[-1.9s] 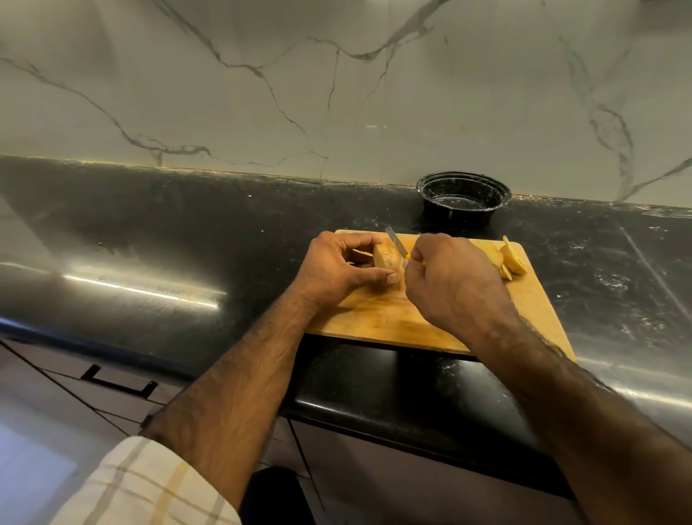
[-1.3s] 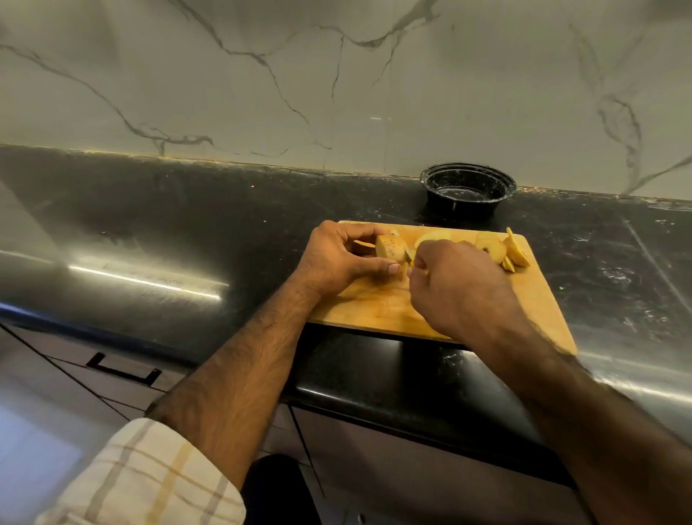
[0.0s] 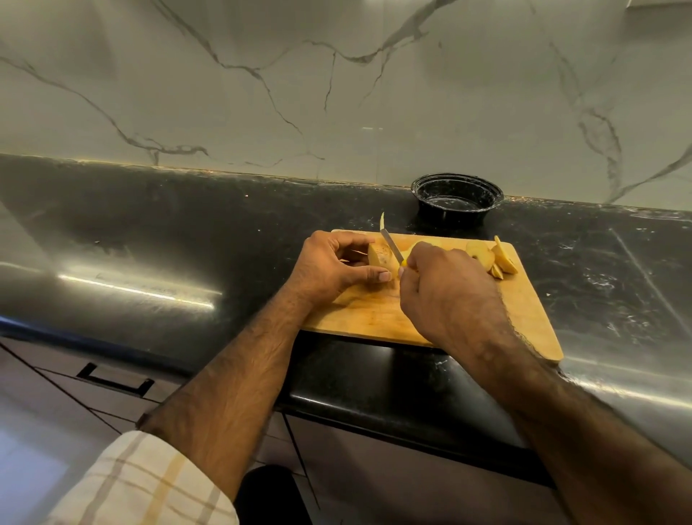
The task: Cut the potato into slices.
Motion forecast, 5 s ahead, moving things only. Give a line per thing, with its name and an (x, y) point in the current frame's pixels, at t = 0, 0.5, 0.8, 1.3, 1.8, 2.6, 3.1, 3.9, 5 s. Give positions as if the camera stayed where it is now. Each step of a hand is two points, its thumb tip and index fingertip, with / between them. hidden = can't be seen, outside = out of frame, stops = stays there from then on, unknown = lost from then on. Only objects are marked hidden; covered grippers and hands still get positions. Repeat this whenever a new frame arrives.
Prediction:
small knife with yellow handle: (399, 257) (401, 266) (400, 282) (402, 292) (398, 260) (391, 259) (397, 287) hidden (384, 253)
right hand: (403, 264)/(411, 265) (404, 272)/(408, 275) (403, 281)/(407, 287) (403, 303)/(406, 296) (402, 267)/(409, 264) (393, 270)/(394, 267) (398, 284)/(401, 290) (399, 309)/(393, 289) (383, 261)/(389, 259)

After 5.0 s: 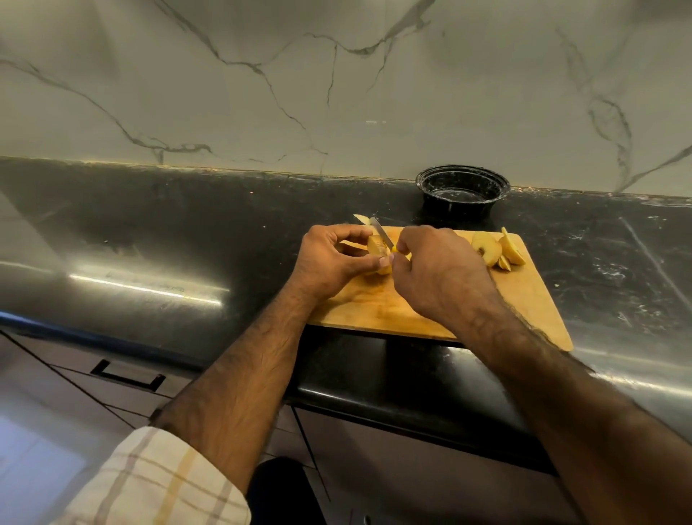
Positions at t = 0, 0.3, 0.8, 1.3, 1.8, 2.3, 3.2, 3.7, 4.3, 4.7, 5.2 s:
small knife with yellow handle: (390, 246) (391, 249) (395, 265) (400, 283) (396, 258) (400, 257) (394, 248) (399, 264) (394, 278) (404, 281) (398, 260)
right hand: (389, 254)/(395, 252) (390, 257)/(394, 254) (397, 265)/(399, 266) (403, 296)/(401, 284) (398, 263)/(406, 258) (400, 261)/(411, 259) (395, 257)/(401, 254) (399, 269)/(403, 262) (392, 281)/(394, 273) (405, 284)/(411, 277) (400, 265)/(407, 264)

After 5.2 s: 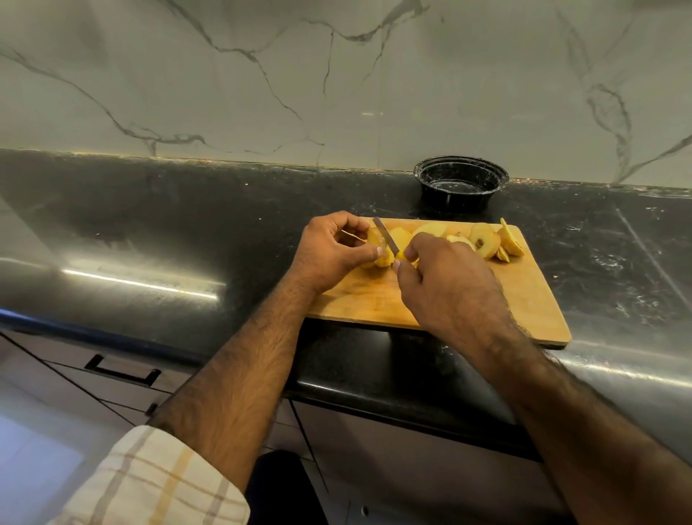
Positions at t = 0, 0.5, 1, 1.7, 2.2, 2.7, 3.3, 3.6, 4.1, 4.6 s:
small knife with yellow handle: (396, 251) (391, 243) (389, 239) (387, 246) (390, 255) (390, 266) (392, 278) (390, 274) (415, 270) (422, 264)
potato piece: (379, 247) (379, 246) (378, 246) (376, 244) (377, 244) (376, 245) (375, 247) (373, 251) stops
left hand: (381, 246)/(368, 227) (382, 245)/(369, 228) (383, 247)/(369, 228) (380, 246)/(368, 230) (381, 245)/(369, 231) (383, 244)/(373, 225) (381, 245)/(367, 230) (378, 250)/(364, 232) (368, 257)/(357, 234) (356, 250)/(361, 232)
right hand: (398, 257)/(405, 255) (393, 248)/(400, 249) (388, 248)/(395, 248) (388, 253)/(390, 251) (390, 259)/(391, 260) (390, 268)/(392, 262) (388, 284)/(392, 280) (395, 285)/(394, 271) (419, 283)/(423, 275) (425, 270)/(434, 263)

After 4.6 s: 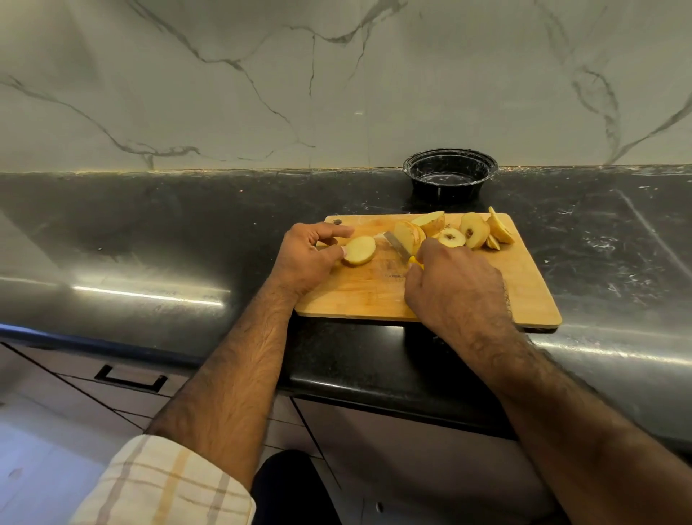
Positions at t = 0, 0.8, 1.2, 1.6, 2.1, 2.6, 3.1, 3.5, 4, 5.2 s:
small knife with yellow handle: (410, 257) (430, 254) (413, 256) (408, 258) (404, 259) (409, 263) (398, 257) (412, 263) (392, 255) (389, 266)
potato piece: (359, 250) (374, 253) (381, 254) (376, 255) stops
left hand: (347, 248)/(351, 229) (379, 257)/(370, 242) (380, 258)/(383, 244) (389, 255)/(389, 241) (387, 254)/(392, 241) (384, 258)/(388, 244) (386, 257)/(389, 246) (385, 259)/(385, 246) (383, 259)/(387, 247) (380, 258)/(381, 249)
right hand: (413, 263)/(422, 255) (437, 266)/(446, 256) (414, 266)/(420, 251) (406, 266)/(414, 245) (405, 279)/(404, 263) (408, 271)/(412, 255) (397, 270)/(398, 253) (409, 274)/(414, 260) (392, 272)/(393, 253) (389, 287)/(391, 266)

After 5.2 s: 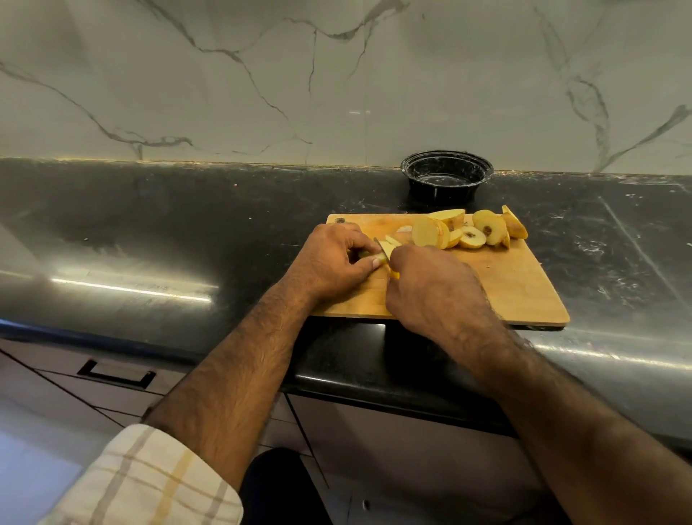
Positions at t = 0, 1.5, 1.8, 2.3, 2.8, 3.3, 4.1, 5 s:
small knife with yellow handle: (389, 264) (390, 273) (379, 262) (398, 283) (421, 275) (421, 254) stops
left hand: (379, 256)/(379, 247) (366, 260)/(371, 252) (364, 261)/(370, 255) (367, 259)/(371, 253) (374, 261)/(370, 241) (401, 274)/(377, 233) (404, 271)/(387, 236) (410, 270)/(387, 247)
right hand: (388, 284)/(391, 263) (387, 284)/(392, 268) (379, 277)/(382, 262) (400, 295)/(400, 278) (422, 281)/(422, 269) (423, 258)/(423, 241) stops

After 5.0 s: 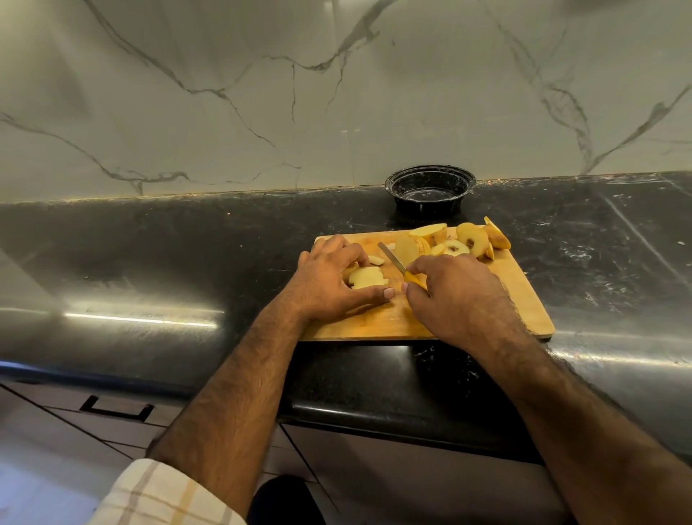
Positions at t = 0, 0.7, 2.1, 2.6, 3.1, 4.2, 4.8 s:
left hand: (392, 290)/(371, 267) (357, 257)/(359, 240) (384, 299)/(383, 260) (391, 287)/(377, 270) (366, 266)/(373, 259) (369, 263)/(373, 266) (374, 263)/(373, 263)
right hand: (403, 275)/(407, 256) (409, 280)/(414, 270) (405, 280)/(410, 268) stops

